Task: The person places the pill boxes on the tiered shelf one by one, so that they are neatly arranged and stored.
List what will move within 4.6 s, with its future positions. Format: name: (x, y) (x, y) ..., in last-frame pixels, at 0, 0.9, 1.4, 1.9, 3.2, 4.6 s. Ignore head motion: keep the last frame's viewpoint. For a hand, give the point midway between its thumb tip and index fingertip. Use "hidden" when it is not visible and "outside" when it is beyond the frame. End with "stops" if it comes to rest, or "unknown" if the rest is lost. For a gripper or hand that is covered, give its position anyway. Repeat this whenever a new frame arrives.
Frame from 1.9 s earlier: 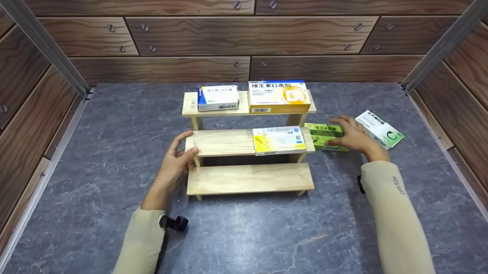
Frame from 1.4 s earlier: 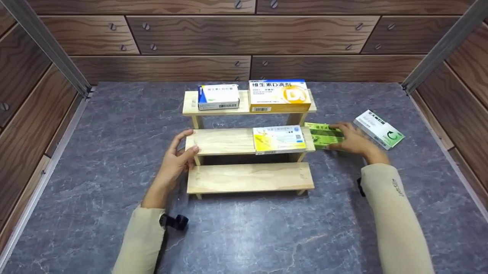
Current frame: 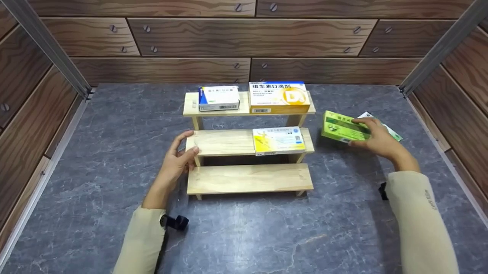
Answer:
lime green medicine box: (345, 128) (374, 127) (370, 132) (360, 142) (289, 149) (224, 139)
right hand: (354, 136) (382, 135) (377, 141) (369, 151) (302, 158) (237, 145)

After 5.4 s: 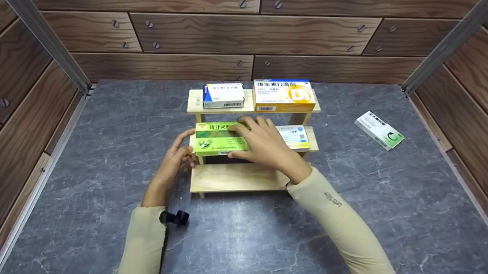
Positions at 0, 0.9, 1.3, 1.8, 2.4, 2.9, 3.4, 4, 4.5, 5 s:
white medicine box with green end: (380, 130) (380, 130) (380, 130) (380, 130) (378, 126) (377, 127) (376, 127) (375, 128) (379, 117) (383, 108)
right hand: (236, 145) (259, 141) (300, 132) (353, 120) (374, 125) (386, 134) (386, 140) (387, 141) (392, 131) (397, 124)

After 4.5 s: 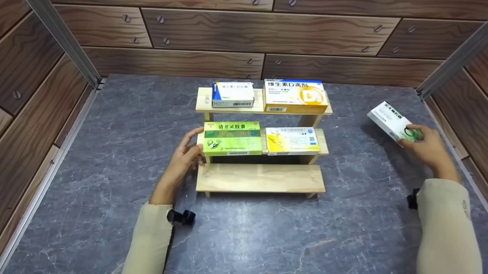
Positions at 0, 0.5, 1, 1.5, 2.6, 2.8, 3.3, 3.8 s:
white medicine box with green end: (395, 123) (400, 113) (394, 123) (381, 139) (314, 180) (305, 183) (293, 183) (292, 181)
right hand: (405, 137) (412, 129) (409, 137) (397, 154) (336, 188) (326, 191) (312, 189) (310, 189)

